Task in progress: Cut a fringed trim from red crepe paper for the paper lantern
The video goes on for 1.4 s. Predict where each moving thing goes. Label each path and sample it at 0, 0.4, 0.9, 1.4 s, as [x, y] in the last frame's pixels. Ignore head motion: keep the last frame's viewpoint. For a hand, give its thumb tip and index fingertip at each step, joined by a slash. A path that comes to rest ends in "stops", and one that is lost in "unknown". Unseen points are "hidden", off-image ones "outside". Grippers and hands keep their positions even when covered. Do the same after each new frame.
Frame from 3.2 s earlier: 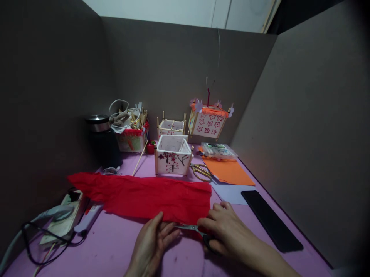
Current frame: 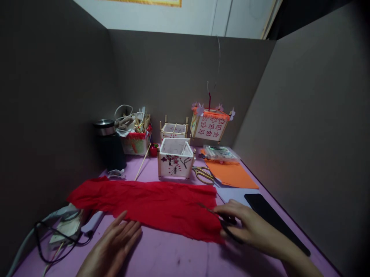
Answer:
red crepe paper sheet: [153, 205] [152, 202] [141, 201] [122, 199]
black-handled scissors: [223, 219] [184, 231] [163, 243] [209, 224]
left hand: [126, 241]/[125, 219] [134, 215]/[133, 205] unknown
right hand: [225, 228]/[214, 217] [192, 233]/[184, 224] outside/[153, 252] [199, 242]/[199, 224]

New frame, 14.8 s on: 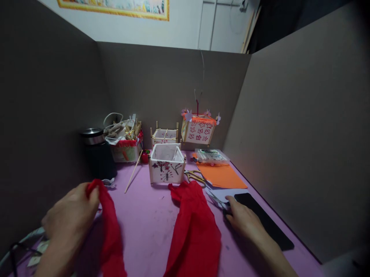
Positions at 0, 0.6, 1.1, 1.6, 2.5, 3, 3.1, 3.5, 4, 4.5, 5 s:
red crepe paper sheet: [195, 231] [197, 231] [184, 261] [176, 245] [148, 219] [147, 217] [148, 218] [142, 213] [146, 215] [149, 217] [150, 222]
black-handled scissors: [223, 205] [221, 212] hidden hidden hidden [235, 207] [235, 207] [221, 217] [235, 179] [221, 168] [221, 168]
right hand: [231, 217]/[225, 200] [235, 223]/[227, 215] [198, 233]/[196, 238] [230, 198]/[234, 204] [217, 207]/[214, 209] [231, 222]/[226, 218] [228, 222]/[221, 216] [229, 217]/[225, 211] [243, 183]/[239, 178] [205, 223]/[211, 209] [193, 222]/[196, 201]

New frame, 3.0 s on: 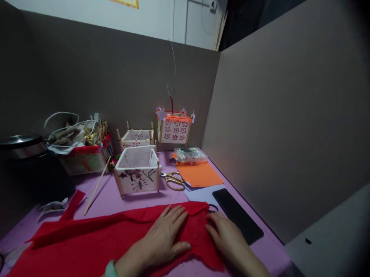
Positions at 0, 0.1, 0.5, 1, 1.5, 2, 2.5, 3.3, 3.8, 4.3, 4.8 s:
red crepe paper sheet: [116, 240] [116, 241] [106, 238] [112, 239] [118, 240] [119, 246] [140, 244] [156, 252] [155, 253] [147, 244] [144, 246]
black-handled scissors: [212, 208] [212, 208] [199, 220] [212, 177] [199, 167] stops
left hand: [187, 251]/[190, 215] [191, 271]/[194, 217] [164, 199]/[173, 200] unknown
right hand: [209, 224]/[205, 221] [206, 227]/[199, 220] [207, 220]/[204, 214] [218, 182]/[215, 177] [183, 232]/[189, 213] [168, 237]/[173, 210] [187, 232]/[187, 213] [213, 247]/[203, 230] [195, 213]/[195, 217] [153, 242]/[150, 218] [157, 243]/[160, 214]

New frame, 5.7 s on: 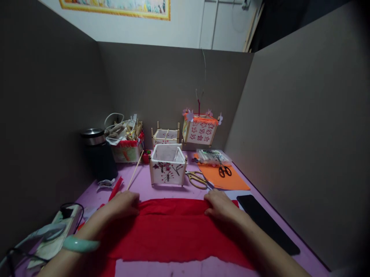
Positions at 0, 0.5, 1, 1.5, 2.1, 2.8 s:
red crepe paper sheet: [173, 229] [172, 221] [174, 223] [174, 223] [172, 223] [181, 220]
left hand: [136, 209]/[136, 205] [125, 202]/[128, 206] [122, 222]/[138, 204] [152, 233]/[146, 207] [147, 222]/[147, 202] [130, 207]/[129, 210]
right hand: [206, 210]/[207, 204] [221, 207]/[217, 211] [216, 221]/[212, 215] [195, 228]/[202, 205] [204, 226]/[210, 205] [233, 208]/[236, 211]

